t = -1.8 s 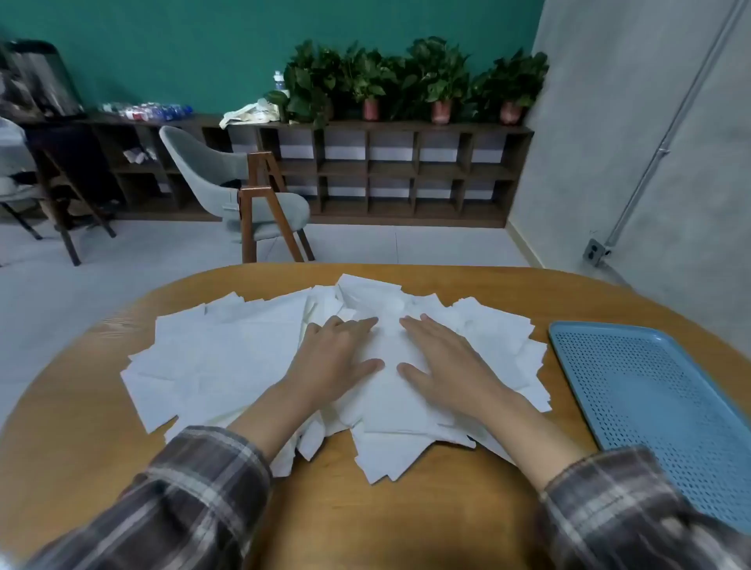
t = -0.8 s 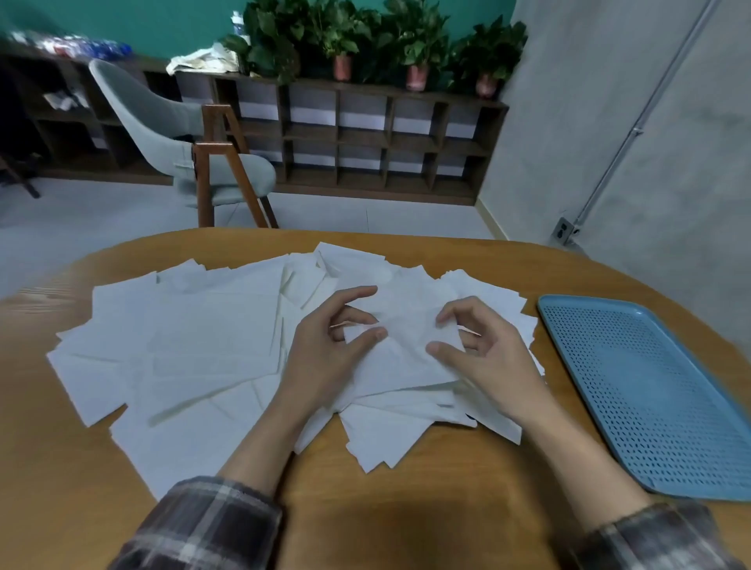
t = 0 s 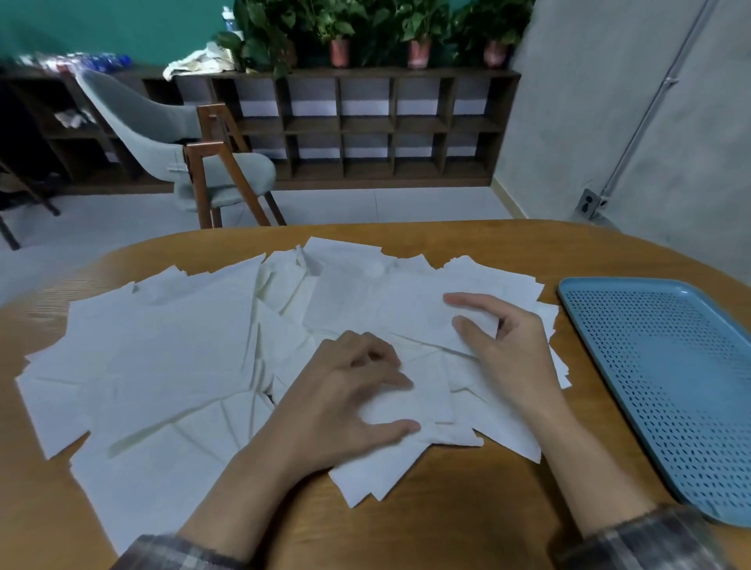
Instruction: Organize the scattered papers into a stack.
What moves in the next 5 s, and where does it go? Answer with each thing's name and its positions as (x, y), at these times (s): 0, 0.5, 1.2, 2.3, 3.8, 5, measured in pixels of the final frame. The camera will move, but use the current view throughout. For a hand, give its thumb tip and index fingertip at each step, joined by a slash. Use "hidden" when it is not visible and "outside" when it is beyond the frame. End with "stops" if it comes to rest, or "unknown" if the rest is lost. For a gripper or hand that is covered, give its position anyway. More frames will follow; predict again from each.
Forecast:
stack of white paper napkins: (437, 311) (406, 316) (430, 291) (401, 353) (439, 343) (435, 310)
white paper napkin: (408, 388) (400, 355) (428, 327) hidden hidden hidden
left hand: (420, 421)/(414, 387) (388, 347)/(393, 343) (389, 356)/(390, 365) (375, 338)/(366, 314) (378, 342)/(376, 333) (412, 425)/(407, 388)
right hand: (459, 318)/(447, 298) (428, 368)/(408, 320) (462, 309)/(454, 305) (425, 333)/(429, 300) (411, 344)/(393, 344) (458, 320)/(442, 299)

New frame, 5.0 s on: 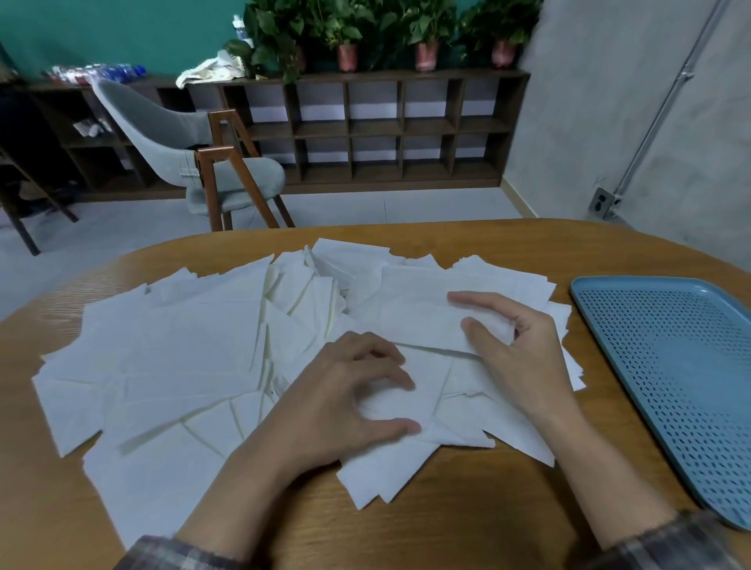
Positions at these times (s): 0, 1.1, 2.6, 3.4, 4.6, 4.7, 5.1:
stack of white paper napkins: (444, 309) (405, 350) (441, 316) (422, 314) (427, 313) (428, 311) (421, 305)
white paper napkin: (405, 388) (399, 354) hidden hidden hidden hidden hidden
white paper napkin: hidden hidden (435, 421) (400, 373) (395, 383) (397, 382) (384, 378)
left hand: (421, 426)/(416, 389) (374, 337)/(363, 306) (439, 457)/(437, 414) (388, 340)/(395, 341) (382, 347)/(382, 333) (382, 348)/(386, 334) (372, 338)/(376, 345)
right hand: (467, 320)/(451, 298) (435, 341)/(430, 319) (458, 324)/(447, 298) (448, 324)/(425, 320) (433, 332)/(440, 350) (439, 334)/(440, 350) (425, 356)/(422, 310)

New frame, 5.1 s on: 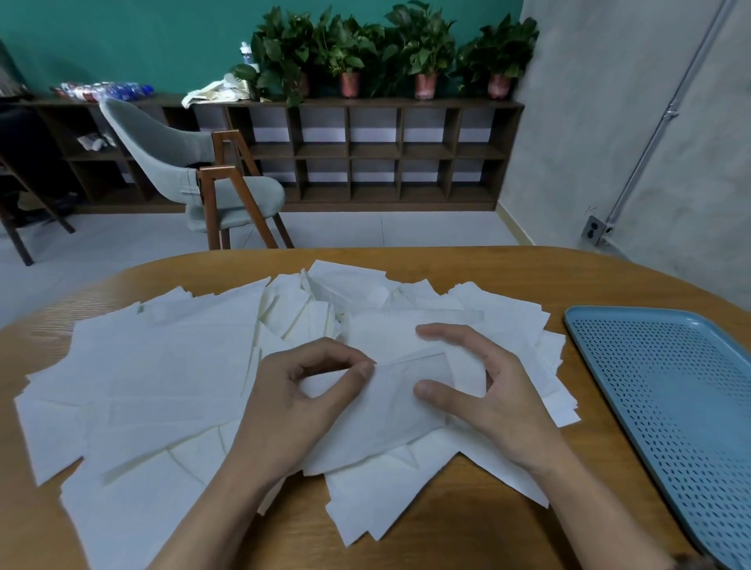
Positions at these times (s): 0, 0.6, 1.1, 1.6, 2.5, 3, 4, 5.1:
stack of white paper napkins: (417, 335) (417, 353) (408, 382) (411, 384) (440, 362) (468, 369) (431, 395) (446, 383)
white paper napkin: hidden hidden hidden hidden (373, 421) (407, 398) (425, 388) hidden
left hand: (366, 367)/(370, 374) (379, 366)/(381, 369) (397, 344)/(393, 348) (392, 346)/(388, 327) (401, 415)/(404, 410) (426, 353)/(426, 350) (411, 368)/(409, 325) (427, 365)/(410, 310)
right hand: (419, 387)/(417, 340) (414, 382)/(417, 326) (418, 370)/(436, 294) (435, 368)/(441, 306) (460, 361)/(447, 338) (470, 365)/(446, 349) (459, 366)/(444, 355) (472, 356)/(497, 287)

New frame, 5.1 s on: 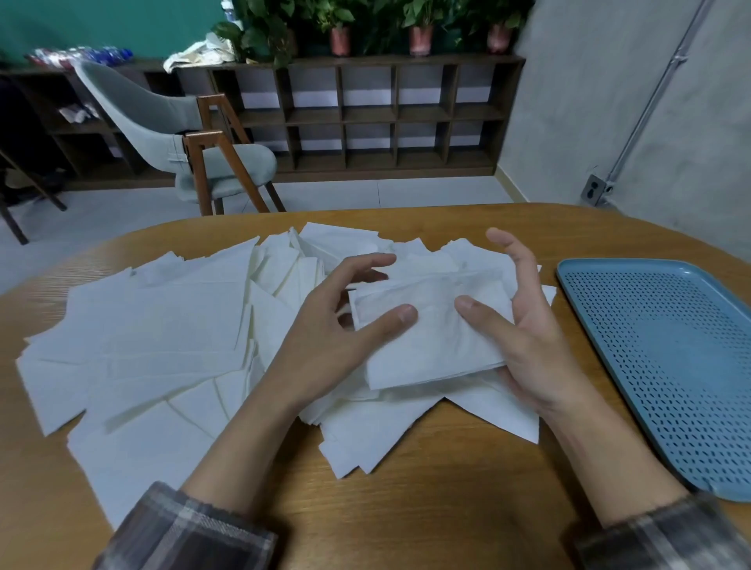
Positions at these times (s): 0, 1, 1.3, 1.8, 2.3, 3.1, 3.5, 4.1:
stack of white paper napkins: (432, 327) (445, 305) (444, 304) (437, 300) (415, 330) (442, 306) (448, 301) (442, 295)
white paper napkin: hidden (393, 390) (383, 384) (403, 347) hidden hidden hidden hidden
white paper napkin: hidden hidden hidden hidden hidden hidden (426, 369) (435, 351)
left hand: (412, 310)/(396, 258) (417, 378)/(420, 384) (408, 348)/(415, 353) (413, 311)/(404, 283) (404, 310)/(387, 271) (424, 334)/(411, 286) (441, 378)/(440, 375) (418, 324)/(424, 328)
right hand: (457, 300)/(483, 232) (468, 309)/(454, 281) (469, 308)/(454, 282) (450, 307)/(441, 302) (425, 326)/(440, 249) (462, 310)/(452, 286) (467, 308)/(453, 286) (470, 311)/(454, 282)

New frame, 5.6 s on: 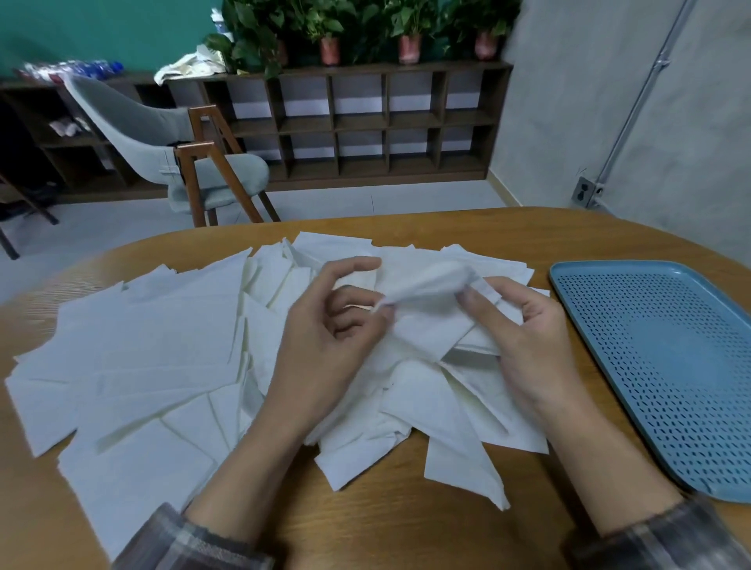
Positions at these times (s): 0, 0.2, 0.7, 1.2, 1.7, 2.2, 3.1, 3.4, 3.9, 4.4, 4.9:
stack of white paper napkins: (464, 317) (455, 330) (408, 338) (408, 344) (420, 323) (437, 317) (430, 345) (402, 336) (399, 336) (419, 318) (429, 314)
white paper napkin: (420, 308) (405, 321) hidden hidden hidden hidden hidden hidden hidden hidden hidden
white paper napkin: (452, 435) (452, 435) (452, 435) (452, 435) (452, 435) (452, 435) (411, 340) hidden hidden hidden hidden
left hand: (388, 311)/(378, 268) (369, 293)/(359, 262) (380, 311)/(380, 278) (395, 324)/(391, 286) (398, 309)/(374, 255) (420, 379)/(433, 332) (393, 338)/(393, 323) (388, 338)/(371, 297) (388, 327)/(361, 282) (389, 307)/(359, 258) (414, 356)/(393, 285)
right hand: (463, 290)/(453, 291) (442, 307)/(438, 298) (419, 327)/(441, 252) (417, 337)/(439, 249) (442, 313)/(478, 229) (447, 327)/(434, 304) (490, 297)/(423, 312) (426, 330)/(420, 289) (422, 332)/(437, 252) (436, 313)/(484, 226) (448, 320)/(439, 285)

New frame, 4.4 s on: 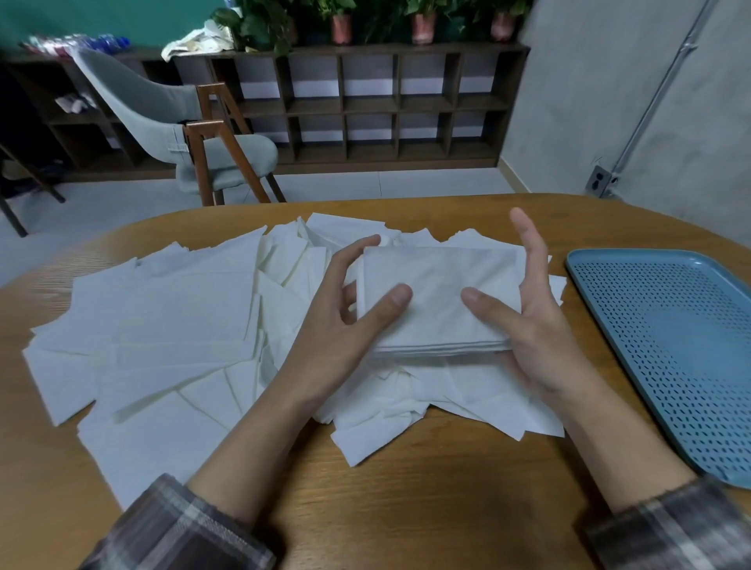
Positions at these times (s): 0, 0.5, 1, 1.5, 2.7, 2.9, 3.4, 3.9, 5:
stack of white paper napkins: (440, 299) (447, 296) (462, 285) (455, 286) (438, 301) (442, 298) (435, 296) (464, 285) (438, 302)
white paper napkin: hidden (458, 371) (472, 368) (458, 341) hidden hidden hidden hidden hidden
white paper napkin: hidden hidden hidden hidden (471, 386) (471, 386) (471, 386) (482, 382) (421, 331)
left hand: (412, 286)/(379, 236) (432, 337)/(413, 265) (447, 368)/(458, 356) (409, 322)/(417, 320) (406, 304)/(412, 280) (412, 304)/(408, 269) (406, 302)/(380, 240) (459, 398)/(463, 373) (385, 295)/(390, 298)
right hand: (458, 293)/(510, 206) (466, 302)/(459, 266) (481, 294)/(473, 259) (485, 294)/(468, 262) (454, 304)/(474, 231) (457, 298)/(483, 221) (469, 312)/(453, 272) (479, 296)/(471, 270) (440, 321)/(444, 252)

